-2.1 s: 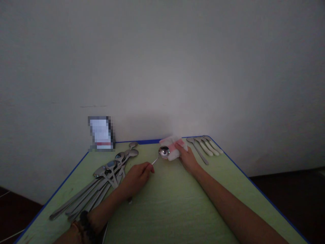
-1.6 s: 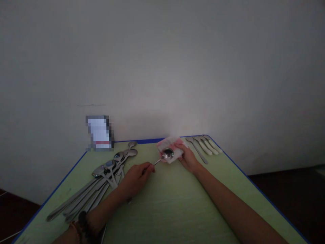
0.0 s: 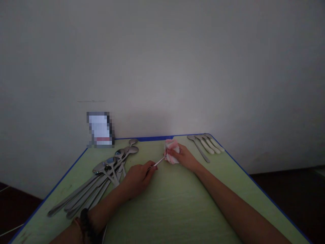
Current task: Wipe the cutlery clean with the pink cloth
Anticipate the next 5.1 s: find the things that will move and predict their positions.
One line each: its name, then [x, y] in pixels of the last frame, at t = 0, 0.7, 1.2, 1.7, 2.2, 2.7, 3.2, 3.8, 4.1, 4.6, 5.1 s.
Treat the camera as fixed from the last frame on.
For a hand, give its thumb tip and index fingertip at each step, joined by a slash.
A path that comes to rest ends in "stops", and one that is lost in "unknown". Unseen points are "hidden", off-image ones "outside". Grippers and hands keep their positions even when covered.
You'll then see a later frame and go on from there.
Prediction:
long metal spoon: [158, 162] [160, 160] [159, 155] [160, 156] [160, 156] [161, 159] [161, 161] [160, 161] stops
pink and white cloth: [172, 152] [176, 147] [178, 146] [175, 145] [176, 146] [173, 150] [174, 151] [173, 153] [172, 155] stops
left hand: [155, 167]/[156, 169] [155, 167]/[156, 168] [153, 163]/[154, 163] [153, 164]/[155, 163] [154, 166]/[156, 165] [154, 167]/[156, 167] [155, 168]/[155, 171] [154, 169]/[154, 172] stops
right hand: [168, 150]/[167, 152] [174, 142]/[171, 140] [187, 133]/[172, 135] [179, 139]/[176, 139] [182, 136]/[174, 137] [172, 147]/[170, 144] [172, 148]/[168, 139] [170, 148]/[167, 143] [168, 148]/[164, 146] [169, 148]/[165, 145] [167, 152]/[164, 146]

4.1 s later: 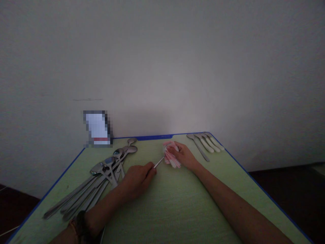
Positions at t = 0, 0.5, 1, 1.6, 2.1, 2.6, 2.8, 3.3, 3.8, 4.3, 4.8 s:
long metal spoon: [158, 163] [158, 163] [158, 162] [158, 163] [158, 163] [158, 165] [158, 165] [158, 170] [157, 163] [158, 155] [159, 155]
pink and white cloth: [172, 155] [172, 155] [172, 155] [172, 155] [172, 155] [172, 155] [171, 155] [172, 159] [168, 151] [164, 153] [171, 147]
left hand: [155, 169]/[153, 173] [155, 169]/[153, 173] [154, 169]/[153, 173] [154, 169]/[153, 174] [154, 169]/[152, 173] [155, 169]/[153, 176] [155, 168]/[153, 176] [155, 172]/[151, 181] [154, 166]/[152, 174] [155, 166]/[155, 169] [154, 165]/[156, 156]
right hand: [168, 147]/[164, 145] [168, 148]/[164, 144] [167, 151]/[164, 145] [169, 152]/[165, 148] [169, 152]/[166, 149] [167, 147]/[164, 150] [168, 148]/[165, 152] [167, 156]/[162, 153] [171, 141]/[165, 152] [166, 145]/[164, 156] [171, 143]/[168, 145]

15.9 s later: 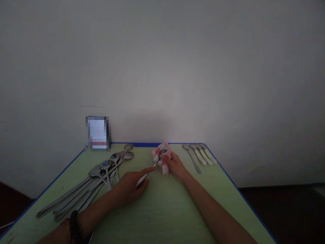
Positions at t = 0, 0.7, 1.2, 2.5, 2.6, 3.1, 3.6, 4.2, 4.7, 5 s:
long metal spoon: [153, 167] [152, 169] [153, 171] [151, 171] [151, 170] [150, 173] [151, 176] stops
pink and white cloth: [162, 157] [163, 156] [163, 157] [164, 153] [166, 152] [161, 156] [165, 162] [164, 160] [167, 158] [166, 163]
left hand: [148, 179]/[155, 169] [149, 182]/[153, 184] [148, 184]/[152, 184] [143, 186]/[152, 185] [145, 185]/[151, 185] [146, 184]/[152, 183] [146, 188]/[151, 192] [147, 185]/[152, 190] stops
right hand: [162, 155]/[161, 154] [163, 154]/[162, 156] [164, 153]/[161, 157] [163, 151]/[162, 151] [165, 151]/[164, 149] [161, 155]/[160, 155] [166, 162]/[161, 158] [162, 156]/[159, 159] [164, 152]/[161, 155] [161, 159]/[160, 156]

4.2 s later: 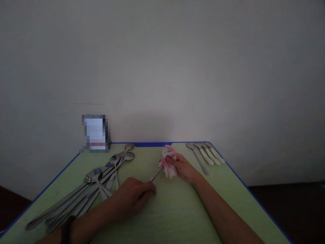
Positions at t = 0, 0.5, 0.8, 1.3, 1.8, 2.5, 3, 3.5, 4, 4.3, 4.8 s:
long metal spoon: [154, 177] [155, 178] [155, 179] [153, 176] [150, 176] [153, 170] [153, 172] [152, 172] [153, 168] [153, 170] [154, 171]
left hand: [150, 190]/[155, 194] [150, 190]/[157, 193] [149, 190]/[156, 194] [150, 189]/[157, 192] [149, 188]/[155, 192] [150, 177]/[155, 174] [151, 179]/[154, 178] [151, 180]/[155, 178] [150, 175]/[152, 165] [149, 178]/[153, 168] [150, 179]/[154, 169]
right hand: [166, 157]/[163, 160] [168, 152]/[164, 156] [165, 161]/[163, 157] [170, 149]/[160, 155] [163, 152]/[157, 156] [176, 145]/[167, 146] [168, 148]/[162, 152] [163, 152]/[158, 156] [164, 156]/[164, 151] [165, 157]/[163, 151] [166, 149]/[162, 152]

